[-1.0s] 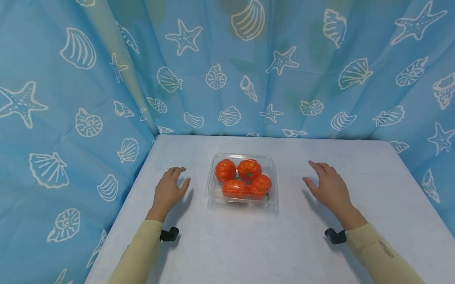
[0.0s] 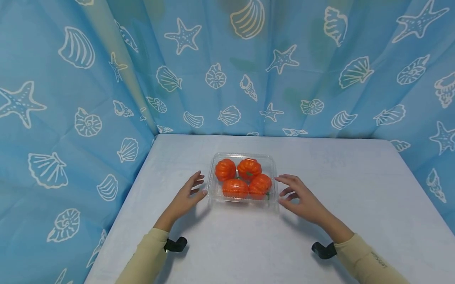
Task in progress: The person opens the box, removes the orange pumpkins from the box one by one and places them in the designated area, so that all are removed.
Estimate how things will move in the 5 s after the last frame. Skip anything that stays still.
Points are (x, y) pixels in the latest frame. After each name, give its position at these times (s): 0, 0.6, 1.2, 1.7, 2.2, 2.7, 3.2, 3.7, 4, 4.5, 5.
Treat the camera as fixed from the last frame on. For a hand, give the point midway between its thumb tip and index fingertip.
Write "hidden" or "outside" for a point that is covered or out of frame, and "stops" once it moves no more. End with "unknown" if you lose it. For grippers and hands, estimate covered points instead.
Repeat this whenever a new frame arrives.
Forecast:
left hand: (209, 179) (217, 185) stops
right hand: (278, 187) (271, 189) stops

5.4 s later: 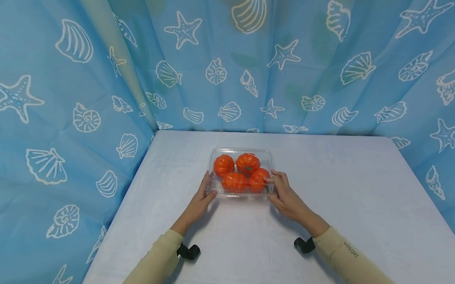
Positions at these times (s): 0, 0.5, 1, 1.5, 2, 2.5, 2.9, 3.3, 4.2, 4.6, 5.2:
right hand: (270, 186) (271, 186) (272, 185) (269, 185) (271, 188) (271, 188) (273, 184) (276, 174) (276, 150) (278, 143) (279, 134)

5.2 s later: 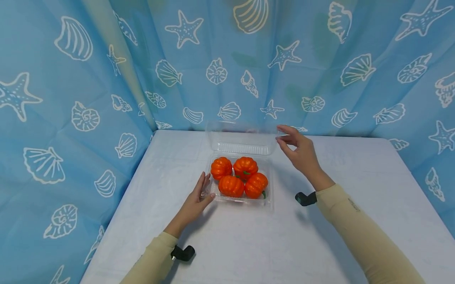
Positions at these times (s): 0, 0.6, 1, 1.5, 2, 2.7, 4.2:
right hand: (279, 135) (277, 127) (278, 125) (276, 132) (273, 139) (270, 150) (275, 153)

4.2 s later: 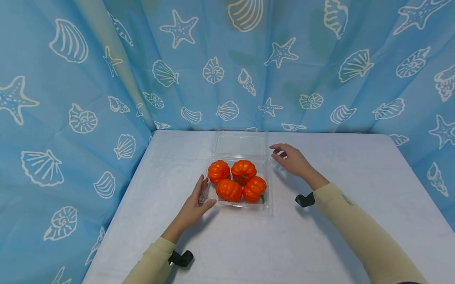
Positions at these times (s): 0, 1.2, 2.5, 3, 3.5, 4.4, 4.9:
right hand: (273, 151) (256, 184) (255, 183) (256, 185) (255, 186) (256, 186) (258, 182)

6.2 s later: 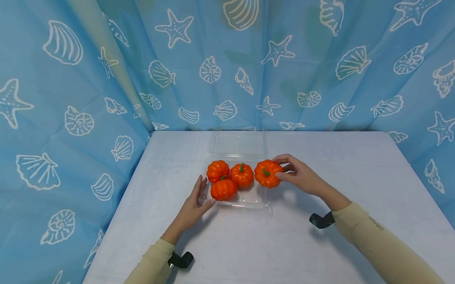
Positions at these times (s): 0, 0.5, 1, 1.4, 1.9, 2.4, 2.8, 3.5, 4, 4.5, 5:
small orange pumpkin: (269, 174) (281, 167) (290, 165) stops
right hand: (275, 167) (288, 161) (296, 159) (296, 161) (295, 164) (295, 163) (295, 161) (286, 158) (275, 159) (261, 165) (249, 173)

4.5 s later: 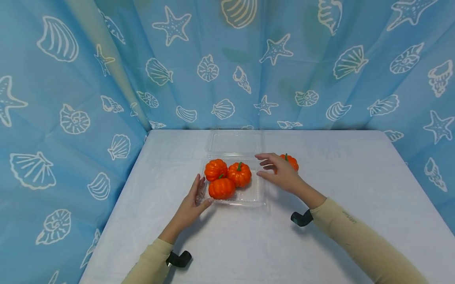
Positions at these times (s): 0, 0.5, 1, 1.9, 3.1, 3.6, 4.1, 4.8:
small orange pumpkin: (239, 174) (239, 174) (239, 174) (239, 175) (239, 173) (244, 171) (251, 169) (261, 167)
right hand: (258, 164) (247, 172) (243, 173) (241, 176) (242, 175) (245, 173) (252, 171) (262, 170)

